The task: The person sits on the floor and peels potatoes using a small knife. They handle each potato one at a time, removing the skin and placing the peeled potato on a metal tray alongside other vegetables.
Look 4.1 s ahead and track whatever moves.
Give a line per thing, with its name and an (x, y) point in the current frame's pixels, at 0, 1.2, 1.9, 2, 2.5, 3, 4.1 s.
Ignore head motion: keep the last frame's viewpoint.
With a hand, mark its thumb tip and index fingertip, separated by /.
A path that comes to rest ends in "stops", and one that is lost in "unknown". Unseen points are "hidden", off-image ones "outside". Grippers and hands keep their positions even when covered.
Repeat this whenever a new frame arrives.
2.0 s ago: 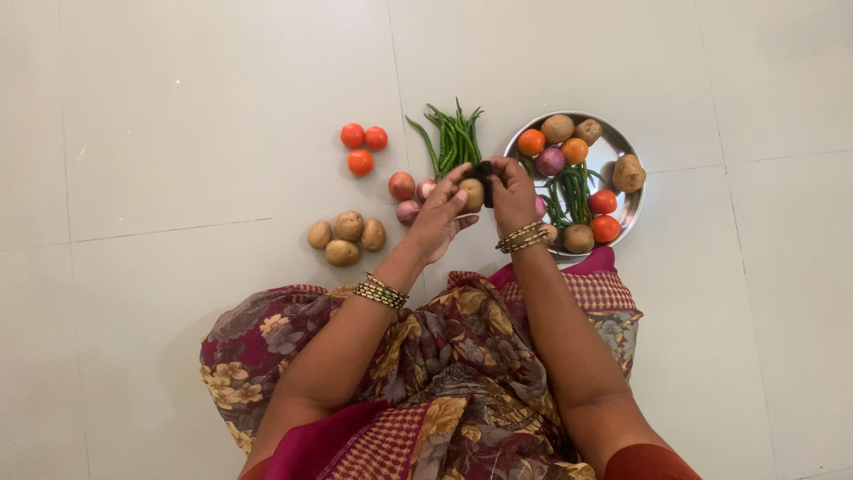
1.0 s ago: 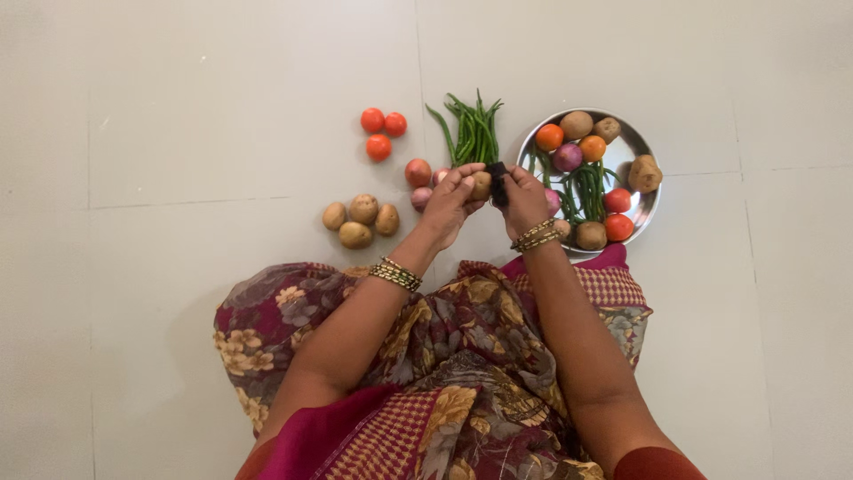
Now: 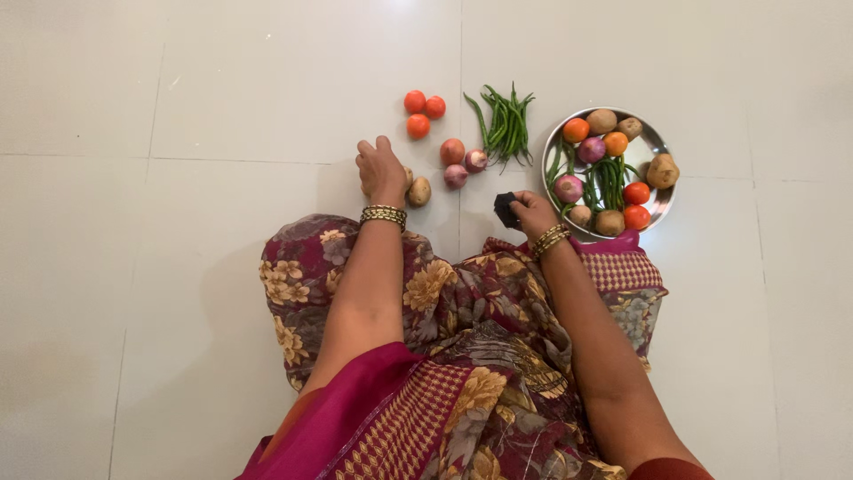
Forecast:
red-orange tomato: (576, 129) (576, 129) (576, 129) (576, 129) (569, 134) (590, 152) (590, 152)
left hand: (385, 143)/(381, 147) (447, 208)/(446, 174) (458, 221)/(458, 190) (458, 221)/(459, 190) (458, 223)/(459, 193) (457, 224)/(458, 195) (463, 231)/(465, 204)
right hand: (511, 201)/(506, 200) (517, 198)/(515, 193) (600, 168)/(599, 151) (599, 165)/(595, 146) (555, 158)/(560, 140) (604, 167)/(610, 162) (626, 142)/(630, 136)

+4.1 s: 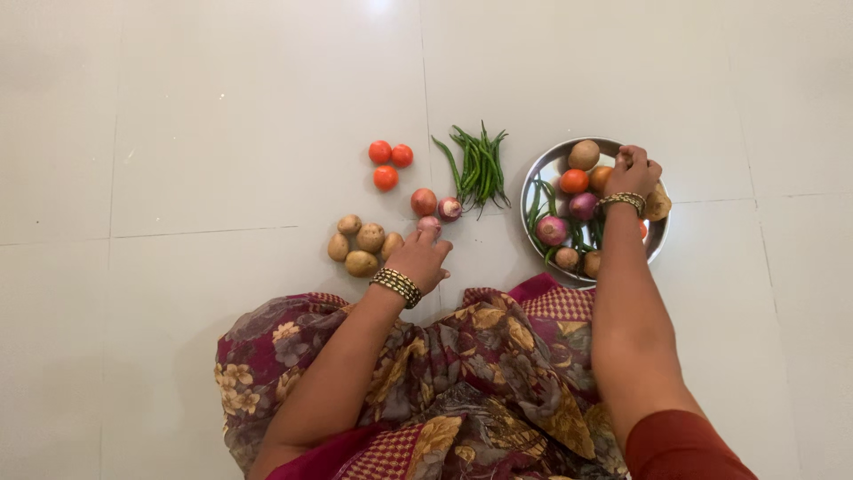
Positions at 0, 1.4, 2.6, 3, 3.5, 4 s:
black scrub pad: hidden (505, 210) (453, 213) (483, 213) (501, 204) (474, 203)
round brown potato: (626, 159) (468, 223) hidden (467, 225) (463, 216) (463, 224)
left hand: (448, 276)/(447, 247) (462, 206)/(467, 201) (421, 188)/(458, 192) (453, 198)/(471, 207) (454, 201)/(464, 197) (453, 196)/(464, 197)
right hand: (620, 156)/(623, 150) (495, 207)/(512, 189) (453, 234)/(447, 226) (485, 202)/(471, 201) (506, 202)/(506, 187) (471, 214)/(471, 203)

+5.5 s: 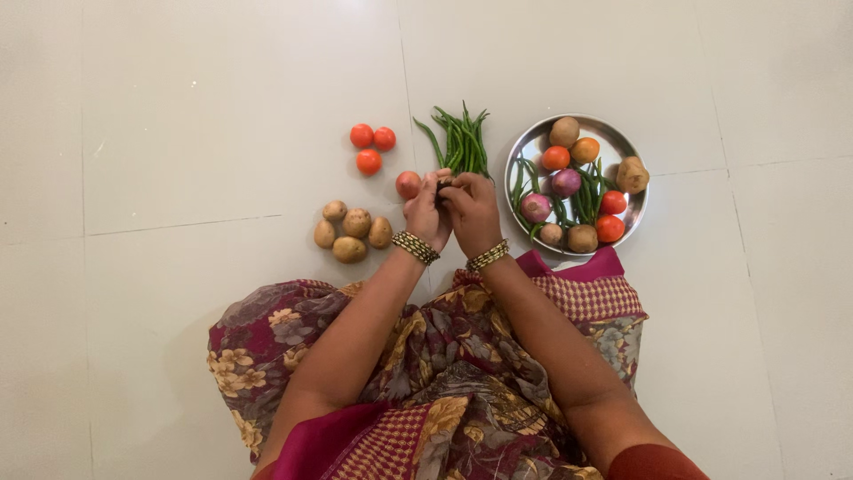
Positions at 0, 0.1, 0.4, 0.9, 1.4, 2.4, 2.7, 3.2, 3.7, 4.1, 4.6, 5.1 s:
black scrub pad: (444, 189) (449, 179) (465, 177) (438, 195) (454, 178) (443, 194) (462, 176) (455, 180) (448, 192) (464, 177) (451, 183) (441, 196)
round brown potato: (444, 180) (452, 197) (466, 198) (438, 179) (457, 198) (439, 176) (454, 192) (454, 195) (449, 181) (454, 193) (449, 194) (444, 181)
left hand: (427, 176)/(446, 173) (437, 178)/(452, 174) (456, 188)/(458, 177) (417, 169)/(434, 170) (441, 175)/(457, 177) (426, 168)/(438, 165) (439, 174)/(453, 171) (443, 175)/(450, 167) (429, 171)/(453, 173) (453, 181)/(451, 177) (436, 173)/(449, 169) (425, 172)/(446, 170)
right hand: (447, 203)/(445, 193) (460, 188)/(457, 179) (476, 176)/(473, 171) (444, 204)/(442, 198) (468, 183)/(465, 175) (445, 203)/(445, 195) (472, 179)/(469, 173) (467, 189)/(463, 179) (451, 200)/(447, 190) (471, 179)/(467, 174) (459, 190)/(459, 183) (444, 207)/(442, 200)

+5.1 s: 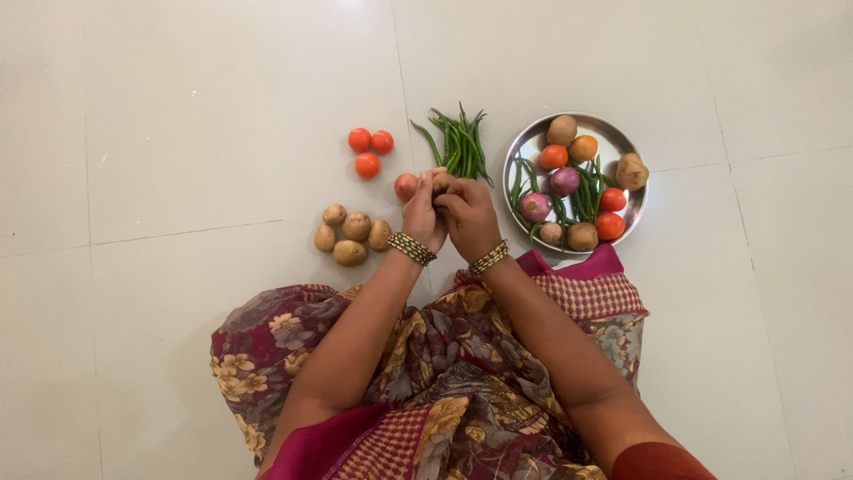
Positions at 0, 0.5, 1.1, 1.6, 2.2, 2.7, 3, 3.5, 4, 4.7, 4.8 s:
black scrub pad: (439, 196) (464, 178) (446, 194) (446, 194) (470, 179) (464, 184) (438, 203) (453, 191) (465, 179) (434, 206) (435, 206)
round brown potato: (443, 181) (463, 199) (448, 189) (445, 182) (468, 203) (457, 198) (439, 183) (451, 199) (461, 199) (437, 184) (437, 183)
left hand: (423, 172)/(445, 170) (452, 185)/(463, 182) (435, 178)/(443, 176) (433, 175)/(445, 176) (463, 194)/(465, 185) (444, 182)/(451, 179) (423, 175)/(433, 176) (440, 180)/(451, 178) (450, 187)/(457, 180) (420, 177)/(426, 176) (421, 177)/(427, 175)
right hand: (442, 208)/(440, 201) (475, 178)/(469, 173) (453, 200)/(452, 192) (452, 202)/(448, 193) (476, 177)/(472, 173) (468, 188)/(466, 178) (444, 214)/(440, 204) (461, 192)/(460, 184) (477, 181)/(474, 173) (443, 212)/(439, 208) (443, 211)/(439, 206)

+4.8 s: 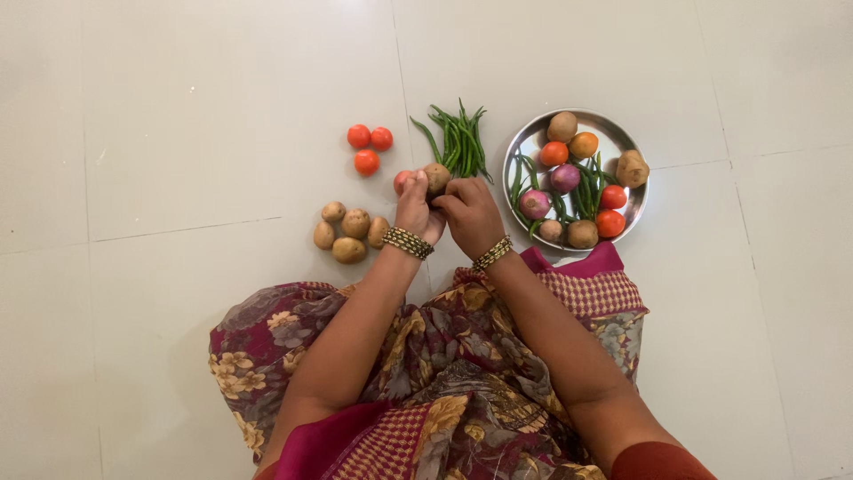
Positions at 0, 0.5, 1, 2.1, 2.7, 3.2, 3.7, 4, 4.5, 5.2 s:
black scrub pad: (433, 201) (451, 184) (464, 173) (439, 194) (452, 181) (464, 172) (442, 188) (456, 173) (456, 172) (449, 181)
round brown potato: (436, 179) (453, 195) (460, 192) (438, 177) (454, 193) (461, 194) (439, 178) (454, 193) (458, 193) (440, 172)
left hand: (419, 172)/(426, 170) (439, 177)/(450, 173) (454, 179)/(455, 175) (424, 169)/(436, 163) (440, 174)/(451, 170) (455, 182)/(458, 175) (425, 172)/(439, 166) (440, 177)/(452, 172) (447, 180)/(453, 170) (432, 167)/(437, 162)
right hand: (442, 206)/(438, 202) (462, 185)/(458, 175) (473, 175)/(469, 170) (441, 203)/(439, 197) (463, 182)/(458, 174) (475, 175)/(472, 167) (447, 200)/(443, 191) (466, 181)/(461, 173) (468, 181)/(463, 171) (451, 193)/(450, 186)

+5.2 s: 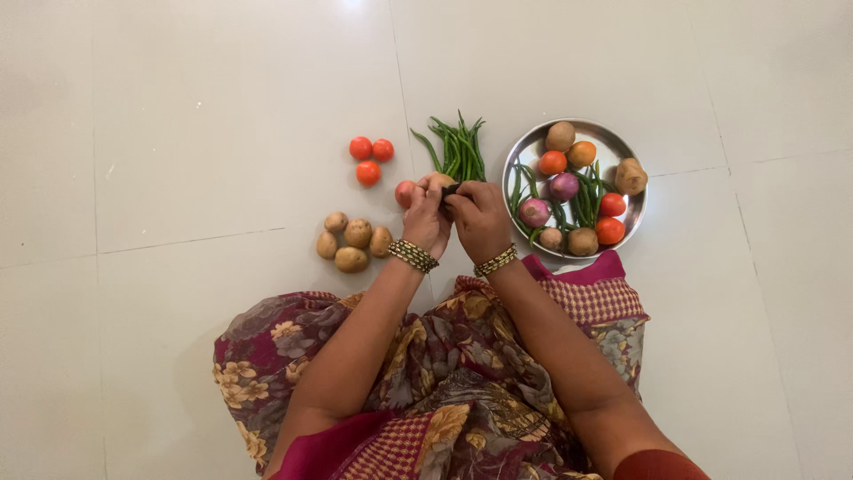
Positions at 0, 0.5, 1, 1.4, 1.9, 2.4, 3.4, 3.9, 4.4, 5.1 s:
black scrub pad: (449, 193) (446, 197) (482, 191) (452, 202) (439, 211) (464, 196) (439, 210) (451, 200) (467, 186) (450, 209)
round brown potato: (441, 185) (442, 186) (460, 203) (444, 191) (441, 190) (458, 206) (440, 188) (451, 191) (462, 204) (439, 188)
left hand: (433, 180)/(438, 175) (428, 185)/(439, 174) (461, 202)/(460, 185) (437, 189)/(440, 179) (429, 183)/(437, 172) (452, 195)/(457, 180) (429, 182)/(437, 175) (438, 188)/(448, 178) (471, 208)/(462, 186) (436, 186)/(435, 174)
right hand: (452, 205)/(451, 198) (453, 207)/(450, 199) (479, 190)/(478, 175) (456, 209)/(454, 200) (446, 218)/(441, 211) (469, 197)/(465, 187) (441, 218)/(440, 208) (455, 203)/(453, 195) (475, 186)/(472, 183) (450, 210)/(451, 200)

